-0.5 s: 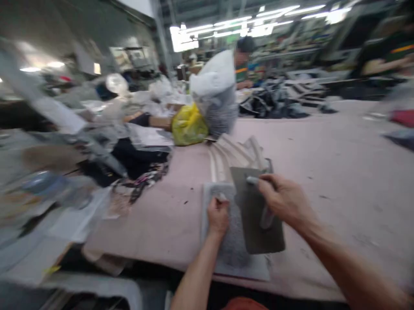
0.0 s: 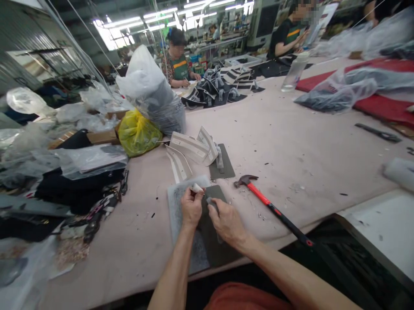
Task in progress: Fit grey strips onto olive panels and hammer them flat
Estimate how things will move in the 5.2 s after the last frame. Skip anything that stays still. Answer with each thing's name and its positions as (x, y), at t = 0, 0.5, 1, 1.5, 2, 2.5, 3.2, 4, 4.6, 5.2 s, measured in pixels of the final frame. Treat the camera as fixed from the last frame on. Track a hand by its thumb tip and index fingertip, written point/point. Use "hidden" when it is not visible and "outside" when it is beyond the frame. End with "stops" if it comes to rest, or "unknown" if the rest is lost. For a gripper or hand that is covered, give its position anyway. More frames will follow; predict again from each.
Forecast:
red and black claw hammer: (272, 208) (272, 208) (272, 208) (266, 203) (240, 197) (247, 196) (264, 210) (264, 210) (263, 206) (257, 182)
small white-wrapped punch tool: (197, 189) (202, 191) (204, 190) (208, 194) (208, 193) (208, 195) (189, 187) (203, 189) (206, 189) (211, 190)
left hand: (202, 190)/(201, 190) (206, 192)/(206, 190) (208, 193)/(209, 190) (210, 196)/(213, 193) (210, 197)/(212, 194) (210, 197)/(213, 194) (196, 185)/(194, 186) (209, 191)/(208, 187) (210, 191)/(211, 188) (213, 195)/(215, 193)
right hand: (211, 206)/(210, 201) (209, 212)/(210, 208) (211, 212)/(210, 209) (263, 203)/(264, 205) (237, 194)/(243, 200) (242, 199)/(248, 203) (219, 217)/(215, 215) (212, 213)/(214, 210) (259, 206)/(261, 204) (251, 189)/(252, 199)

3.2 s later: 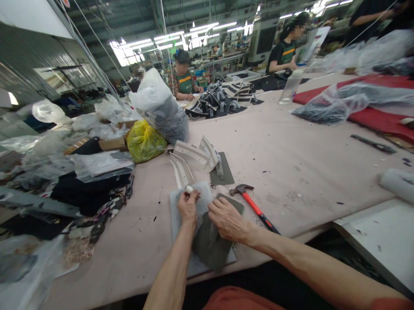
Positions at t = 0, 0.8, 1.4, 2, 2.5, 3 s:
red and black claw hammer: (259, 213) (259, 213) (260, 211) (251, 187) (241, 189) (253, 205)
small white-wrapped punch tool: (190, 191) (203, 194) (206, 194) (210, 195) stops
left hand: (196, 190)/(194, 191) (208, 195)/(207, 192) (210, 196)/(210, 193) (212, 200)/(215, 198) stops
right hand: (217, 220)/(213, 218) (211, 216)/(213, 214) (257, 212)/(259, 210) (245, 194)/(247, 203) (243, 188)/(247, 194) (250, 208)/(251, 207)

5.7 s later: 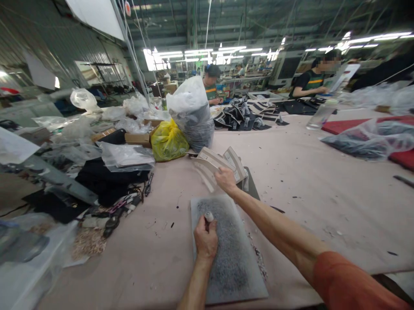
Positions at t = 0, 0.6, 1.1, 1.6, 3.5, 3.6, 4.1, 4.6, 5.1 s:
red and black claw hammer: (277, 209) (277, 209) (277, 209) (277, 209) (307, 191) (316, 200) (284, 232) (297, 244) (297, 244)
small white-wrapped punch tool: (209, 218) (210, 212) (222, 208) (226, 208) (232, 212) (232, 212) (232, 212) (219, 199) (222, 201)
olive panel with grey strip: hidden (240, 246) (245, 250) (241, 252) (240, 253) (240, 253) (240, 253) (240, 256) (246, 253)
left hand: (214, 220)/(212, 217) (217, 214)/(215, 212) (227, 210)/(226, 209) (230, 211)/(229, 208) (233, 217)/(236, 215) (233, 217)/(236, 214) (234, 217)/(236, 209) (228, 202)/(223, 201) (231, 203)/(226, 200)

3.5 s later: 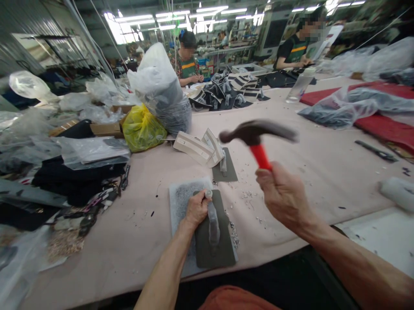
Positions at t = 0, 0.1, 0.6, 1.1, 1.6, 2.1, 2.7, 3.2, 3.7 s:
red and black claw hammer: (265, 168) (272, 176) (254, 206) (263, 215) (263, 215) (263, 215) (259, 213) (264, 181) (247, 196)
small white-wrapped punch tool: (208, 195) (208, 195) (207, 195) (193, 185) (194, 187) (207, 191) (209, 191) (212, 192) (213, 195)
olive panel with grey strip: (214, 230) (214, 230) (214, 230) (215, 233) (220, 229) (223, 229) stops
left hand: (209, 199)/(212, 197) (209, 199)/(212, 196) (209, 200)/(211, 192) (202, 187)/(198, 186) (202, 188)/(199, 185) (211, 193)/(210, 190) (213, 193)/(212, 191) (214, 198)/(217, 196) (214, 199)/(217, 196)
right hand: (256, 181)/(256, 187) (252, 184)/(252, 191) (249, 206)/(248, 201) (214, 226)/(212, 225) (216, 212)/(219, 204) (227, 208)/(223, 207) (253, 211)/(256, 213) (254, 189)/(257, 198) (247, 197)/(253, 205)

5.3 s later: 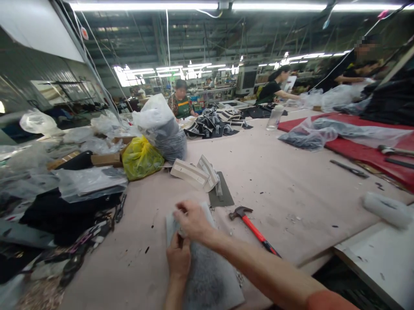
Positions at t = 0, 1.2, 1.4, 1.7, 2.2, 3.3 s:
small white-wrapped punch tool: (179, 231) (178, 230) (184, 229) (199, 218) (202, 221) (207, 223)
olive panel with grey strip: (189, 174) (213, 258) (217, 264) (224, 266) (221, 265) (223, 268)
left hand: (186, 233)/(189, 233) (185, 230)/(184, 230) (190, 228)/(188, 226) (205, 220)/(202, 217) (208, 221)/(207, 219) (210, 227)/(212, 225)
right hand: (175, 219)/(175, 213) (227, 243)/(209, 239) (231, 250)/(212, 246) (235, 250)/(214, 247) (233, 251)/(214, 245) (250, 224)/(251, 232)

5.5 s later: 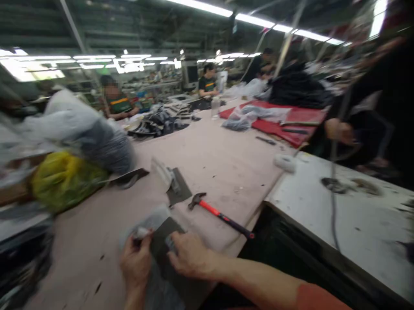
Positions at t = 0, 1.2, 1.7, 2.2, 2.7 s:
red and black claw hammer: (219, 214) (219, 214) (212, 215) (201, 201) (198, 187)
small white-wrapped punch tool: (140, 234) (158, 228) (160, 228) (162, 230) (164, 230)
olive panel with grey strip: (176, 258) (184, 263) stops
left hand: (159, 217)/(158, 214) (162, 228)/(162, 226) (164, 231)/(166, 227) stops
right hand: (167, 259)/(172, 244) (166, 255)/(172, 248) (204, 219)/(205, 209) (196, 203)/(198, 212) (190, 197)/(194, 204)

